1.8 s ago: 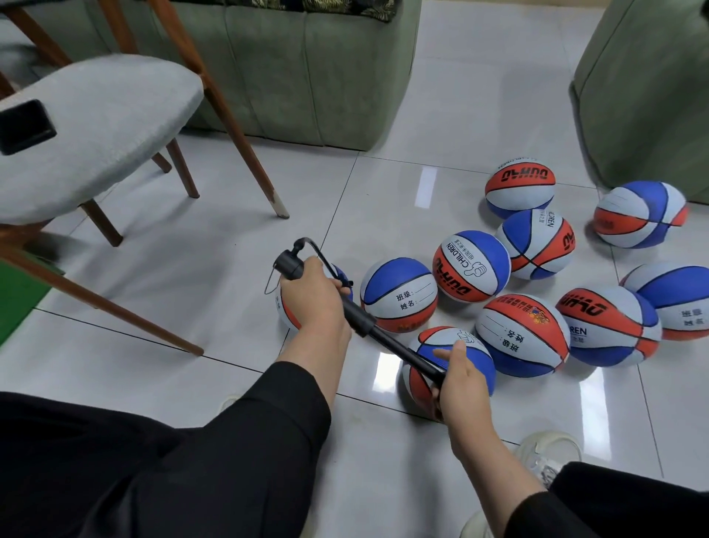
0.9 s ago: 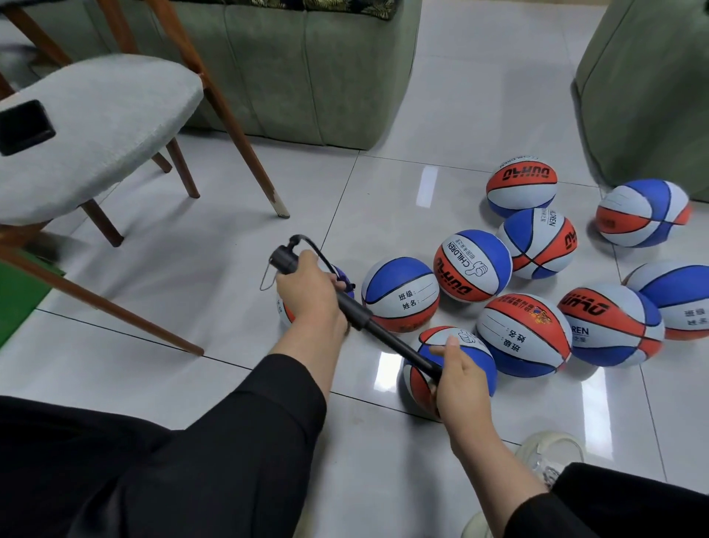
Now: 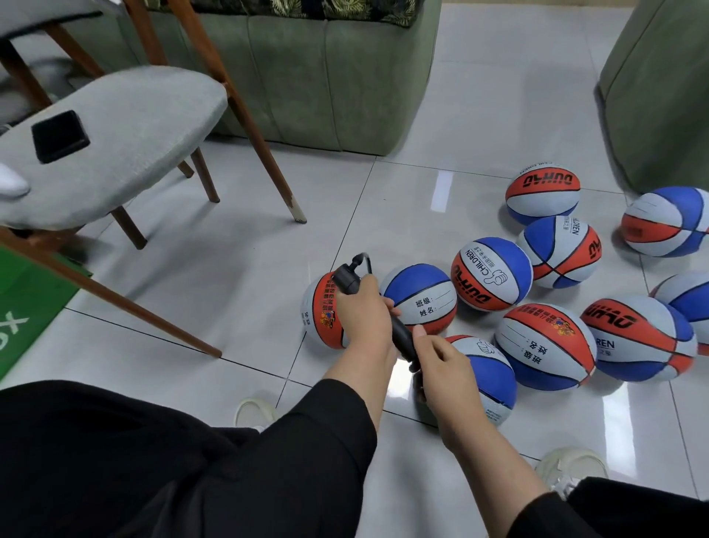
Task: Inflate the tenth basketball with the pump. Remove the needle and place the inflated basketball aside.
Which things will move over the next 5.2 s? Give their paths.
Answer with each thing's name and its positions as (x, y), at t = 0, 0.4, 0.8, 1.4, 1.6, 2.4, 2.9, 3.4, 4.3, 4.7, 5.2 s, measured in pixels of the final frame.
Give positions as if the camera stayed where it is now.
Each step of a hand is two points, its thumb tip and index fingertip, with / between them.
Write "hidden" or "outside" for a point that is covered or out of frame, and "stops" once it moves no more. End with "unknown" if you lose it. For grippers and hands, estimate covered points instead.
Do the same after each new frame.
black hand pump: (385, 317) (372, 301) (358, 289) (381, 307) (379, 316) (387, 254) (384, 243) (339, 259) (349, 224) (376, 205) (435, 180)
red, white and blue basketball: (335, 310) (335, 310) (335, 310) (335, 310) (335, 310) (342, 306) (337, 303) (322, 304) (319, 303) (329, 289) (375, 248)
left hand: (372, 284)/(370, 286) (359, 263)/(359, 272) (342, 249)/(341, 255) (362, 265)/(362, 268) (369, 275)/(368, 277) (361, 308)/(331, 266) (345, 318)/(326, 268) (329, 306)/(313, 268) (341, 313)/(321, 267) (319, 269)/(286, 265) (376, 232)/(359, 217)
right hand: (419, 328)/(407, 356) (398, 325)/(394, 331) (416, 298)/(407, 323) (448, 314)/(406, 325) (418, 315)/(380, 325) (392, 272)/(387, 283) (371, 260)/(382, 272) (327, 281)/(340, 279) (342, 255)/(348, 253) (364, 232)/(371, 233) (422, 204)/(429, 204)

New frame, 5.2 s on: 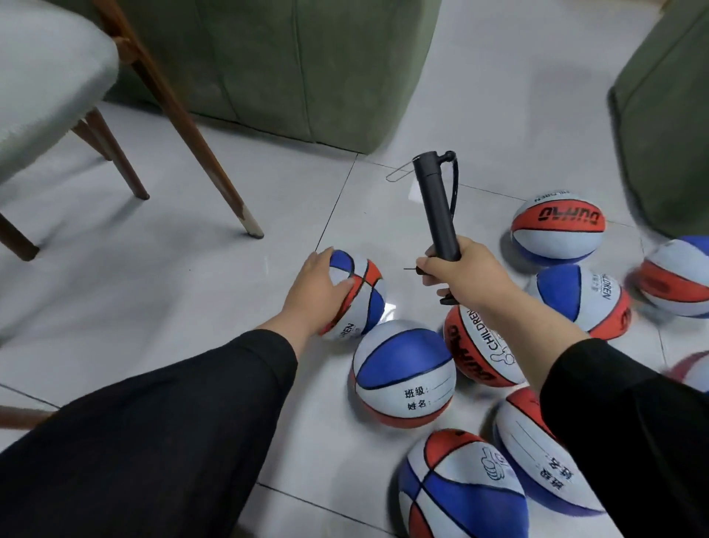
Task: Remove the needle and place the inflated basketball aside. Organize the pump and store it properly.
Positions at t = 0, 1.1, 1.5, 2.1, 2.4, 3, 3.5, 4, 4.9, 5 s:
black hand pump: (441, 224) (505, 224) (423, 264) (397, 347) (358, 260) (368, 221) (373, 178) (487, 220) (521, 272) (521, 274)
red, white and blue basketball: (349, 296) (431, 283) (423, 293) stops
left hand: (352, 277)/(331, 250) (438, 230)/(428, 245) (385, 275)/(423, 235) (386, 337)/(376, 313) (362, 280)/(335, 269) (392, 237)/(377, 241) (411, 196)/(408, 205) (524, 140)/(533, 178) (608, 159)/(574, 153) (593, 146)/(563, 146)
right hand: (420, 258)/(429, 255) (479, 261)/(484, 255) (412, 320)/(422, 309) (408, 396)/(417, 385) (558, 273)/(469, 305) (463, 276)/(430, 284) (532, 234)/(510, 239) outside/(663, 67) outside/(700, 83) outside

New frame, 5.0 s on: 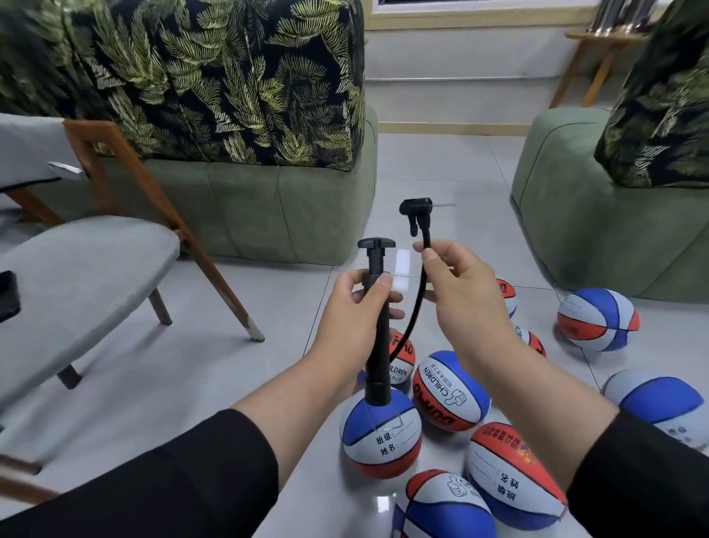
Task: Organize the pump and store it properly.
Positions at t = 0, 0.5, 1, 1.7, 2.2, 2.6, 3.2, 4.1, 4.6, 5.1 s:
black hand pump: (378, 323) (362, 341) (365, 344) (367, 352) (366, 348) (370, 347) (361, 344) (357, 339) (360, 335) (358, 331)
left hand: (387, 273)/(385, 272) (386, 271)/(363, 236) (363, 254)/(378, 253) (337, 241)/(377, 272) (331, 242)/(364, 274) (343, 235)/(368, 265) (339, 245)/(377, 278) (324, 237)/(386, 266) (341, 233)/(370, 266) (345, 242)/(381, 259)
right hand: (429, 249)/(411, 247) (414, 262)/(399, 266) (407, 265)/(391, 267) (398, 265)/(386, 278) (352, 303)/(375, 308) (357, 306)/(373, 293) (376, 280)/(367, 297) (367, 264)/(372, 289) (372, 260)/(370, 273) (381, 262)/(389, 250)

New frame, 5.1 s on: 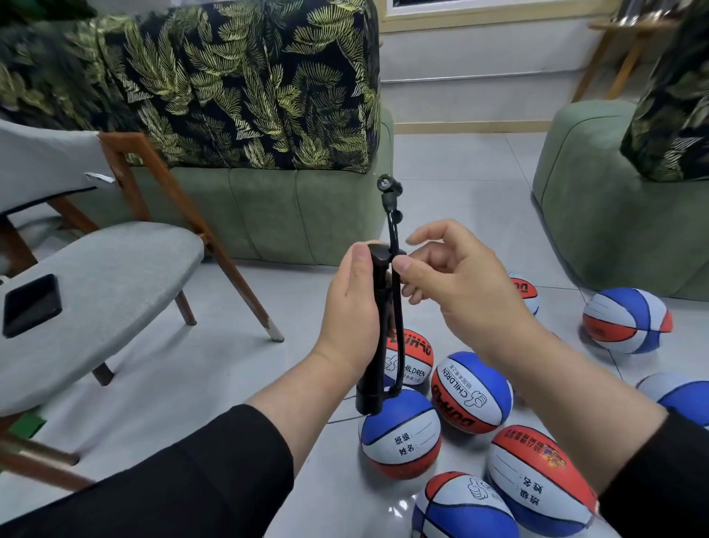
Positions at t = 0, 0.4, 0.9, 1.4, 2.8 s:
black hand pump: (376, 329) (384, 344) (382, 361) (346, 384) (329, 489)
left hand: (362, 242)/(397, 259) (373, 245)/(418, 277) (375, 250)/(423, 285) (375, 364)/(369, 361) (347, 471)/(330, 471)
right hand: (398, 261)/(405, 249) (406, 267)/(393, 256) (391, 279)/(381, 269) (368, 313)/(371, 300) (424, 476)/(425, 461)

